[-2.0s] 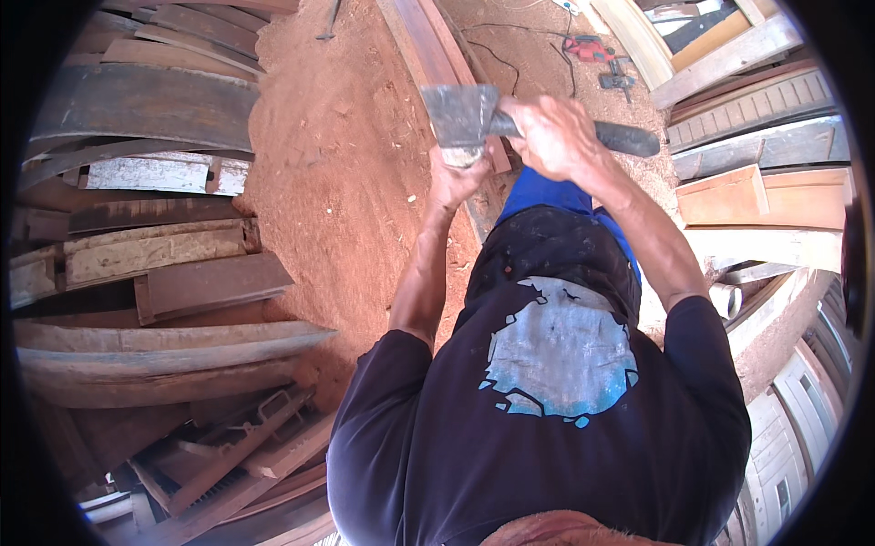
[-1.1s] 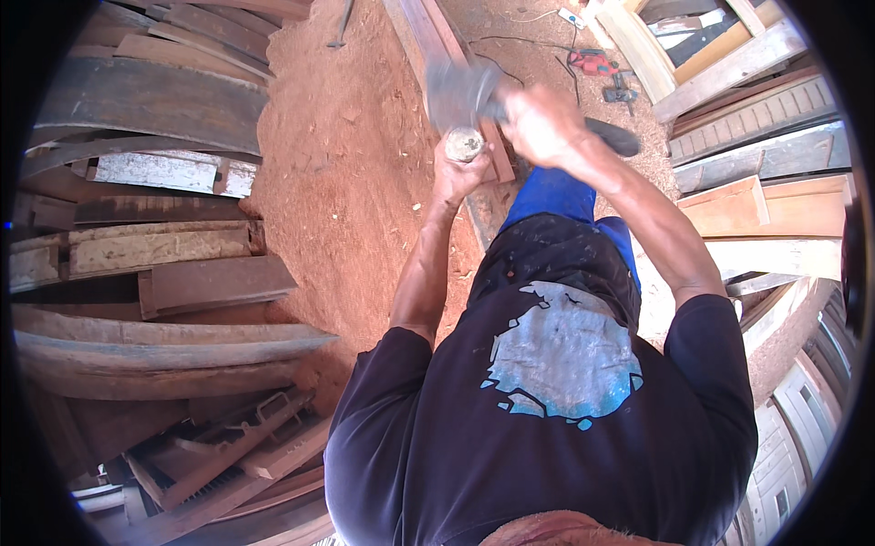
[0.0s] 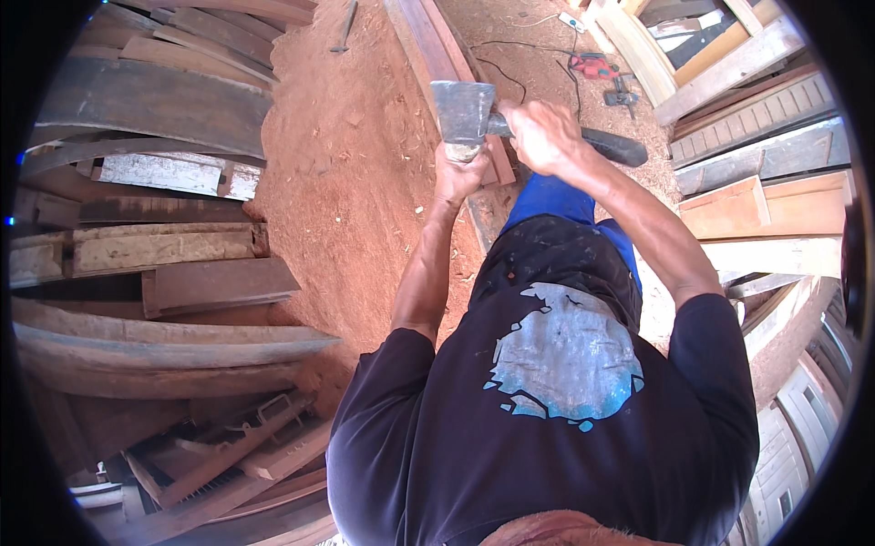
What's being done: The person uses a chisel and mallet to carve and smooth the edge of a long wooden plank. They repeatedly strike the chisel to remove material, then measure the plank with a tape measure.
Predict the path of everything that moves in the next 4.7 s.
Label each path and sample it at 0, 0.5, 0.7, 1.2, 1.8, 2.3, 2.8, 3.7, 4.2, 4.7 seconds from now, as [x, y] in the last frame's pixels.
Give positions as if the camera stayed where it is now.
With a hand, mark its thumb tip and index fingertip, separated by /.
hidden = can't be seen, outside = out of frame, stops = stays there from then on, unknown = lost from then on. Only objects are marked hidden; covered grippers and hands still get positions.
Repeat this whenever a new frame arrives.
axe-shaped metal mallet with dark handle: [496, 123] [496, 118] [517, 132] [584, 77] [509, 132] [556, 75] [518, 106] [605, 132] stops
wooden-handled chisel: [462, 150] [461, 149] [447, 159] [454, 147] [473, 167] [459, 145] [465, 147] [594, 170] stops
long reddish wooden plank: [431, 48] [431, 48] [431, 48] [431, 48] [431, 48] [431, 48] [431, 48] [424, 65] [434, 55] [420, 60]
left hand: [489, 148]/[477, 138] [493, 151]/[478, 144] [476, 160]/[461, 154] [488, 144]/[470, 143] [496, 160]/[485, 146] [491, 143]/[477, 143] [493, 146]/[478, 141] [477, 156]/[432, 151] [476, 166]/[440, 153] [454, 163]/[423, 162]
right hand: [518, 134]/[518, 119] [522, 134]/[519, 120] [529, 165]/[531, 143] [539, 104]/[556, 85] [514, 137]/[520, 120] [528, 102]/[530, 69] [504, 131]/[507, 109] [590, 146]/[590, 147] stops

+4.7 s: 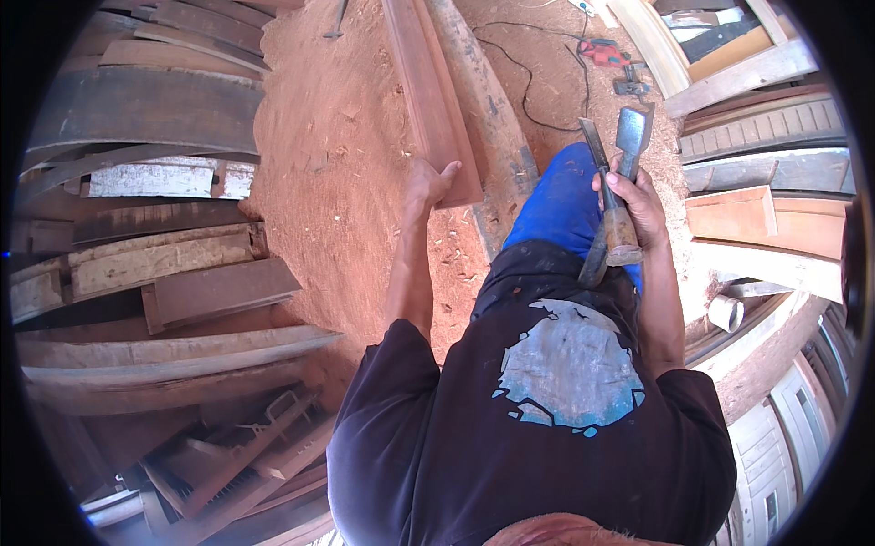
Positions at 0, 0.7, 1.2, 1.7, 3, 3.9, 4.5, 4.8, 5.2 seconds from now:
axe-shaped metal mallet with dark handle: [628, 160] [610, 152] [614, 154] [596, 147] [649, 241] stops
wooden-handled chisel: [611, 199] [598, 196] [601, 195] [588, 191] [647, 277] stops
long reddish wooden plank: [421, 61] [432, 65] [431, 69] [430, 74] [449, 58] [440, 51] [431, 58] [432, 59] [439, 58]
left hand: [457, 167]/[425, 163] [469, 155]/[435, 134] [476, 199]/[464, 162] [458, 184]/[463, 173] [458, 145]/[444, 144] [465, 163]/[421, 149] [437, 160]/[443, 162] [438, 162]/[446, 164] [477, 204]/[441, 181]
right hand: [609, 173]/[611, 168] [594, 169]/[595, 164] [598, 168]/[598, 170] [580, 166]/[583, 164] [639, 250]/[639, 254] stops

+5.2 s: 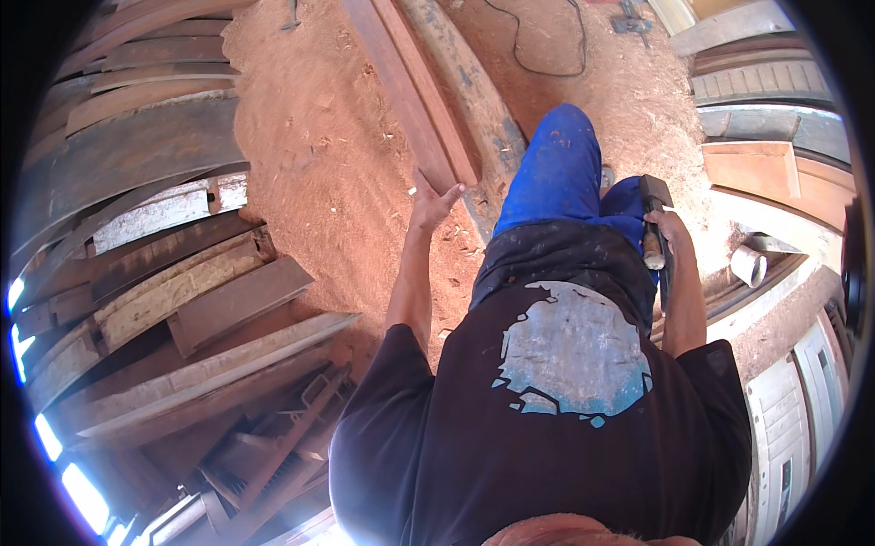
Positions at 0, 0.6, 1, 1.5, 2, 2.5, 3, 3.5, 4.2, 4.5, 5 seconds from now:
axe-shaped metal mallet with dark handle: [655, 205] [663, 193] [633, 139] [550, 158] [518, 226] [476, 187] [440, 167] [451, 165] [439, 164] [427, 157] [485, 156]
wooden-handled chisel: [652, 240] [659, 234] [622, 209] [394, 175] [423, 172] [421, 177] [437, 175] [426, 191] [409, 182] [417, 172] [436, 183]
long reddish wooden plank: [388, 44] [367, 64] stops
left hand: [464, 187]/[425, 164] [463, 193]/[431, 165] [620, 263]/[660, 247] [427, 168]/[411, 158] [452, 169]/[436, 164] [451, 172]/[434, 165] [464, 168]/[454, 151] [453, 182]/[439, 160] [438, 174]/[420, 149] [447, 170]/[430, 161] [462, 184]/[449, 168]
right hand: [646, 216]/[648, 220] [653, 207]/[653, 210] [629, 165]/[619, 159] [515, 207]/[531, 190] [466, 253]/[482, 249] [448, 236]/[442, 191] [453, 192]/[467, 167] [468, 187]/[483, 169] [440, 194]/[442, 163] [424, 195]/[427, 164] [480, 191]/[482, 159]

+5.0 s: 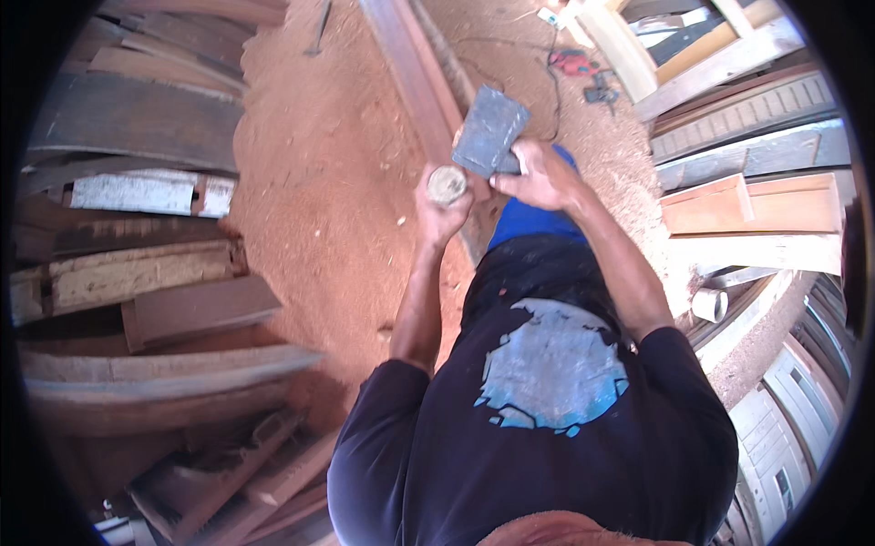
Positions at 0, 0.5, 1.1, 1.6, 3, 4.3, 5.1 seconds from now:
axe-shaped metal mallet with dark handle: [500, 150] [587, 141] [630, 232] [641, 219] [669, 186] [551, 8] outside
wooden-handled chisel: [446, 186] [595, 215] [623, 283] [635, 270] [662, 217] hidden hidden
long reddish wooden plank: [409, 68] [409, 68] [431, 32] [426, 56] [418, 33] outside outside
left hand: [469, 188]/[458, 173] [595, 235]/[627, 208] [463, 164]/[429, 143] [443, 172]/[416, 157] [455, 167]/[420, 159] [409, 53]/[379, 69] [388, 6]/[359, 17]
right hand: [494, 180]/[496, 154] [587, 167]/[578, 157] [620, 258]/[625, 249] [627, 249]/[624, 247] [656, 207]/[659, 208] [556, 30]/[558, 33] outside

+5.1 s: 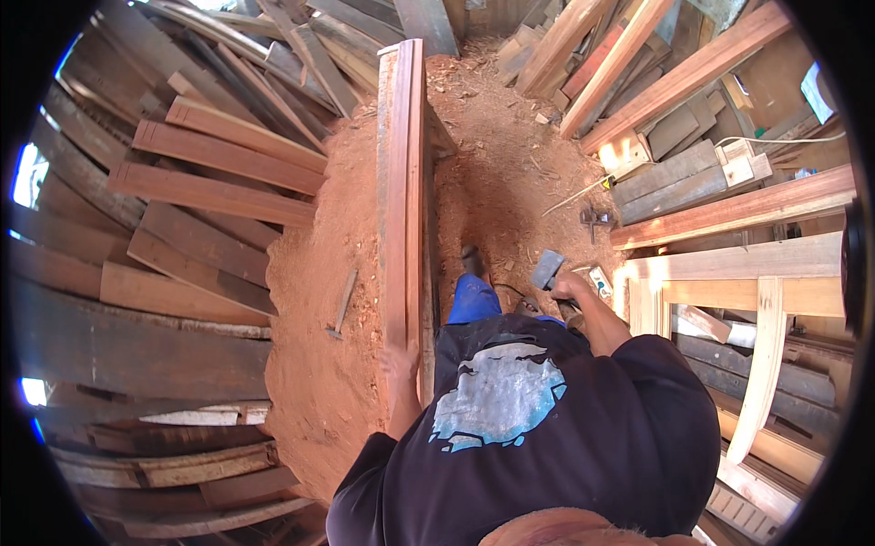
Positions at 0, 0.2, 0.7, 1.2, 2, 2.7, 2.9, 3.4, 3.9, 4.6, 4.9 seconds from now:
axe-shaped metal mallet with dark handle: [552, 277] [545, 267] [593, 180] [554, 192] [523, 121] stops
long reddish wooden plank: [403, 239] [402, 217] [401, 169] [398, 133] [388, 164] [403, 215] [405, 188] [404, 189] [411, 217] [421, 240] [409, 255]
left hand: [413, 344]/[383, 341] [419, 287]/[392, 275] [397, 201]/[383, 197] [412, 201]/[389, 198] [431, 190]/[419, 203] [405, 163]/[399, 182] [411, 125]/[397, 143] [417, 130]/[400, 140] [413, 140]/[399, 152] [459, 178]/[446, 194] [545, 216]/[552, 224]
right hand: [552, 296]/[561, 289] [551, 272]/[556, 267] [578, 166]/[589, 164] [537, 149]/[543, 151] [480, 98]/[486, 102] [441, 51]/[446, 50] [430, 40]/[428, 38] [423, 52]/[425, 53] [420, 53]/[419, 56] [399, 137]/[388, 135] [420, 187]/[397, 199]

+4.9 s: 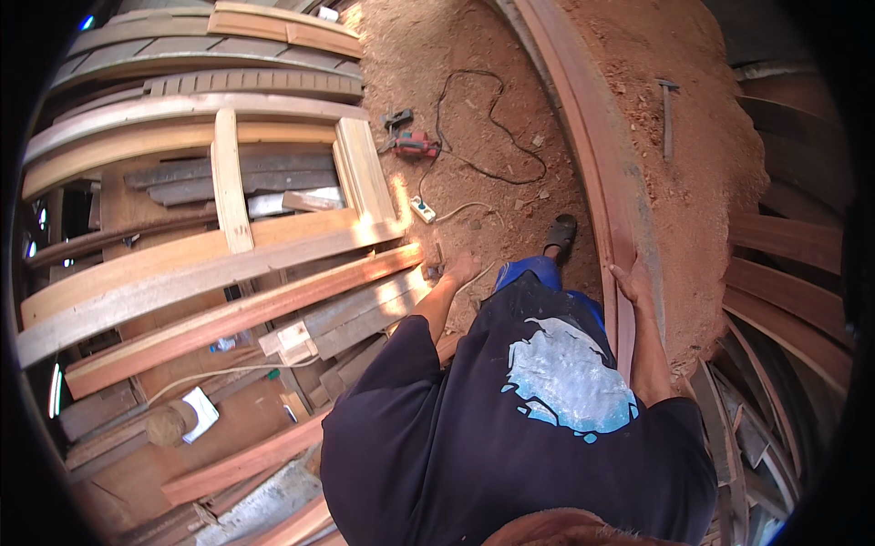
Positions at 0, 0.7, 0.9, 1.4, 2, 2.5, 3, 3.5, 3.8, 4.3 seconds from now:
long reddish wooden plank: [602, 177] [611, 199] [610, 195] [604, 407] stops
left hand: [477, 259]/[471, 252] [503, 283]/[500, 283] [504, 270]/[502, 270] [487, 301]/[491, 304] [502, 293]/[511, 297] [552, 302]/[558, 300] [545, 358]/[548, 353] [549, 306]/[554, 305] [543, 270]/[555, 280] [514, 298]/[526, 311]
right hand: [616, 267]/[640, 250] [639, 302]/[650, 295] [637, 313]/[648, 307] [625, 225]/[638, 205] [515, 183]/[511, 166] [452, 195]/[447, 187] [457, 285]/[458, 276] [456, 324]/[453, 315] [445, 296]/[444, 289] [430, 294]/[420, 293]

